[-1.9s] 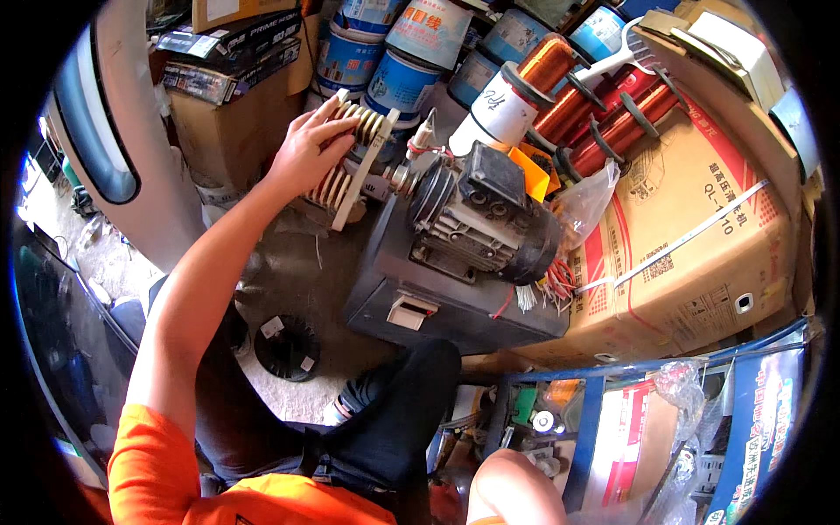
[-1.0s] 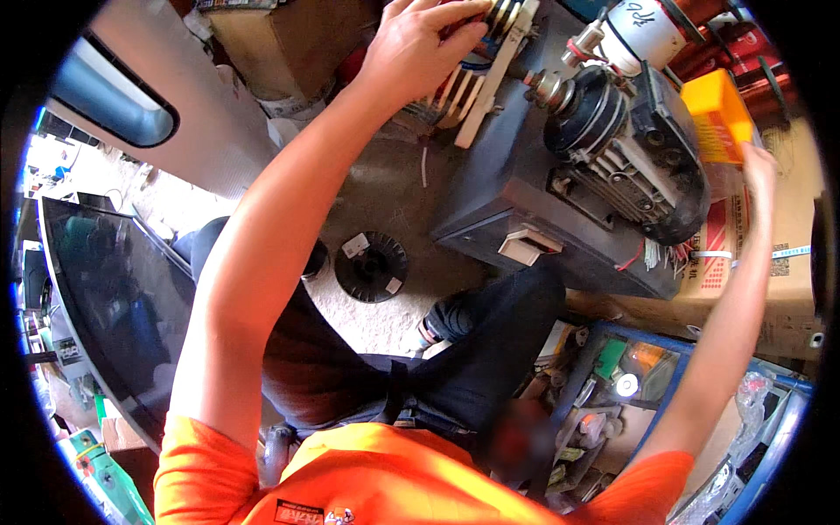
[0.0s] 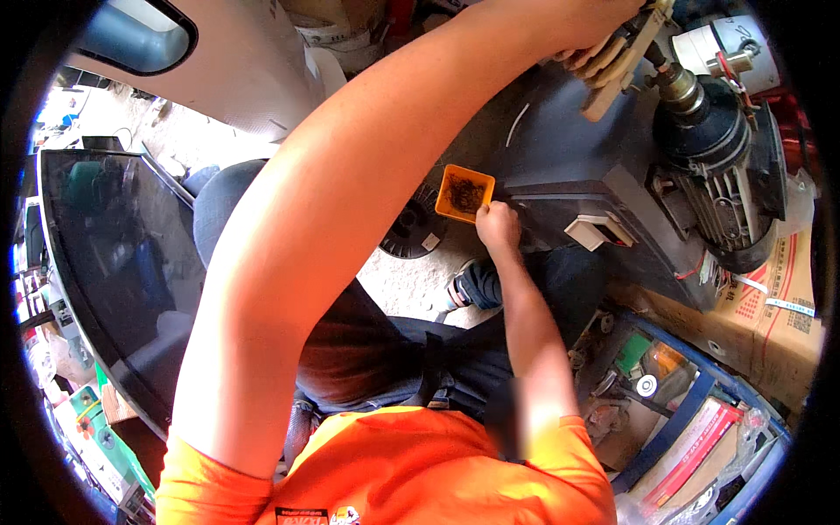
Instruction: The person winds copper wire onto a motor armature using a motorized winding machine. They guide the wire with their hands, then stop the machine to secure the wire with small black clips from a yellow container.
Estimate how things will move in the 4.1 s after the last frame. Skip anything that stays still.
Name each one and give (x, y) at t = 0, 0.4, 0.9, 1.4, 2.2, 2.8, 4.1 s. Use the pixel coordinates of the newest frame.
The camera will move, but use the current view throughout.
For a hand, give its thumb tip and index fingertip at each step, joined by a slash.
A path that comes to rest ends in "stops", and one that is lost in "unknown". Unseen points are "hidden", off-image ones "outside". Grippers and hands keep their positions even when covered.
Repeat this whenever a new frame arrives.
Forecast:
yellow plastic container: (465, 193) (434, 214) stops
right hand: (481, 206)/(486, 214) (446, 223)/(456, 226) (418, 225)/(422, 217) (426, 225)/(429, 222) (428, 220)/(434, 221) (436, 225)/(442, 224) (453, 213)/(452, 219)

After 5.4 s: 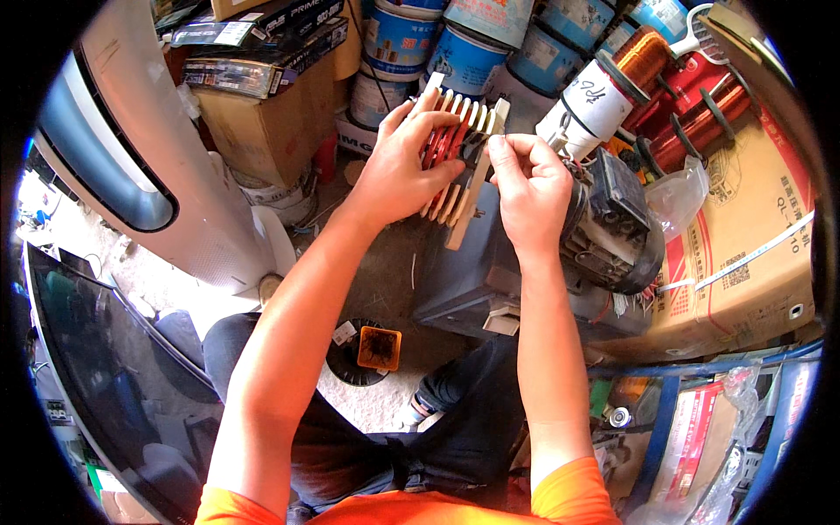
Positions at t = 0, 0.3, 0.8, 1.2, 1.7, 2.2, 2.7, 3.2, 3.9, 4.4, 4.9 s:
thin black wire tie: (483, 142) (472, 142) (460, 147) (458, 151) (461, 152) (457, 149) (457, 151) (448, 155) (443, 161) (451, 164) (456, 156)
left hand: (456, 169)/(454, 118) (457, 171)/(453, 120) (453, 155)/(448, 141) (452, 153)/(445, 148) (455, 156)/(447, 146) (450, 148)/(442, 142) (454, 157)/(444, 153) (440, 158)/(438, 150) (439, 164)/(425, 156) (438, 162)/(435, 149) (450, 149)/(446, 138)
right hand: (498, 139)/(496, 148) (485, 142)/(488, 146) (469, 147)/(473, 154) (452, 167)/(469, 135) (450, 164)/(466, 139) (451, 170)/(458, 147) (448, 178)/(448, 162) (446, 174)/(447, 156) (440, 171)/(445, 153) (459, 167)/(462, 157) (470, 159)/(472, 159)

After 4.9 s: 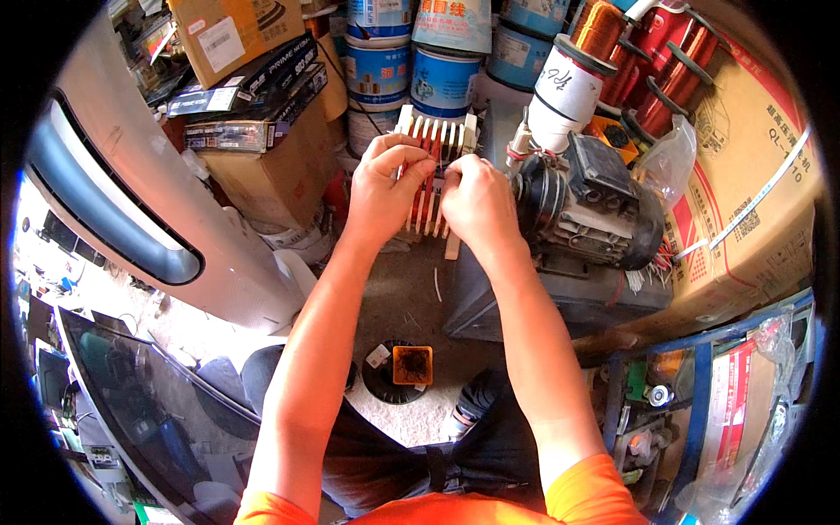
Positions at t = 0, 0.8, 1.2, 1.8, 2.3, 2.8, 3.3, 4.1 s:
thin black wire tie: (438, 172) (430, 155) (439, 161) (440, 173) hidden hidden hidden hidden
left hand: (430, 167)/(424, 157) (434, 170)/(432, 159) (430, 164)/(426, 156) (430, 158)/(427, 145) (404, 139)/(392, 132) (405, 143)/(391, 132) (398, 147)/(389, 131) (387, 153)/(381, 134)
right hand: (452, 172)/(455, 171) (441, 153)/(446, 154) (447, 155)/(448, 153) (449, 188)/(453, 187) (456, 174)/(438, 166) (438, 171)/(452, 163) (438, 178)/(444, 178) (430, 167)/(438, 186)

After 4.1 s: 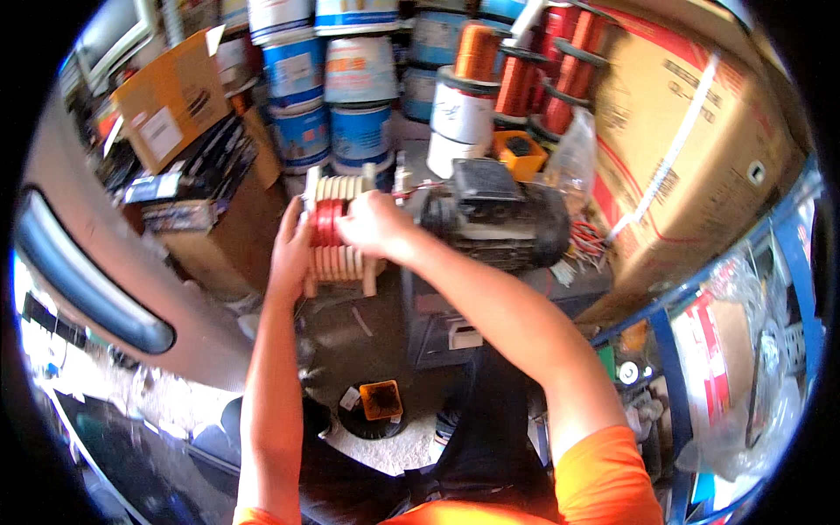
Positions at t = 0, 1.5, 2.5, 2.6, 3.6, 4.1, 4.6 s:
slotted winding form with copper coils: (339, 230) (343, 225) (356, 223) stops
left hand: (305, 217)/(300, 200) (357, 243)/(301, 203) (349, 219)/(297, 201) stops
right hand: (339, 222)/(351, 236) (353, 208)/(359, 206) (389, 408)/(391, 405) (389, 408)/(391, 406) (400, 395)/(403, 392) (398, 402)/(397, 398) (398, 395)/(401, 392)

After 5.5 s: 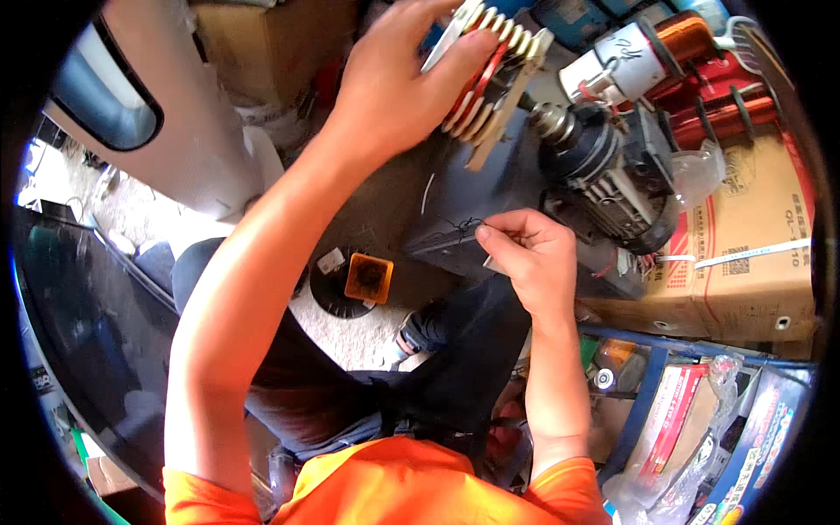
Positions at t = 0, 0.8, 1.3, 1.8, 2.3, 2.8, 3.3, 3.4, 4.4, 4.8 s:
thin black wire tie: (465, 228) (514, 237) (521, 204) (506, 194) (511, 162) (504, 113) (508, 104) (507, 103) (491, 75) (499, 82)
left hand: (497, 44)/outside (495, 235)/(486, 265) (507, 197)/(511, 180) (495, 168)/(489, 190) (433, 50)/(431, 51) (461, 106)/(460, 81) (449, 98)/(437, 78) (440, 80)/(424, 63) (460, 69)/(461, 72) (460, 68)/(461, 76)
right hand: (482, 230)/(485, 227) (564, 206)/(568, 211) (529, 219)/(533, 225) (517, 206)/(520, 195) (534, 193)/(530, 190) (535, 125)/(526, 121) (542, 121)/(531, 120) (544, 118)/(533, 117) (512, 75)/(499, 63) (520, 75)/(503, 67)

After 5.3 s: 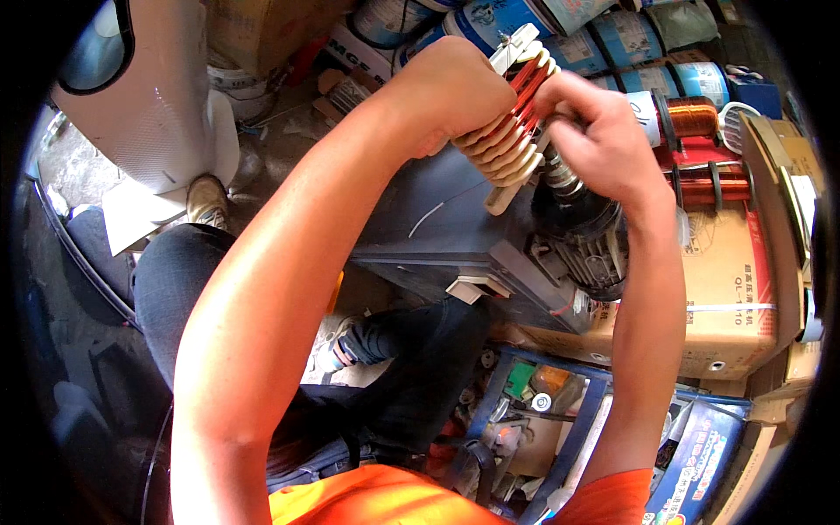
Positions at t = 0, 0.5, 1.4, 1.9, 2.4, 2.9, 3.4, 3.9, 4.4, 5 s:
thin black wire tie: (535, 121) (569, 113) (520, 136) (549, 133) (517, 122) (515, 110) (518, 119) (524, 111) (534, 89) (533, 88)
left hand: (505, 97)/(496, 106) (511, 103)/(493, 101) (507, 106)/(480, 114) (510, 80)/(493, 71) (501, 80)/(491, 77) (505, 77)/(493, 72) (513, 79)/(512, 63) (522, 86)/(516, 77) (553, 77)/(544, 78) (549, 75)/(535, 72)
right hand: (559, 119)/(544, 108) (604, 114)/(592, 117) (531, 166)/(527, 159) (573, 151)/(552, 155) (543, 136)/(529, 142) (536, 121)/(527, 124) (529, 132)/(530, 134) (530, 125)/(531, 125) (531, 98)/(531, 93) (532, 91)/(525, 89)

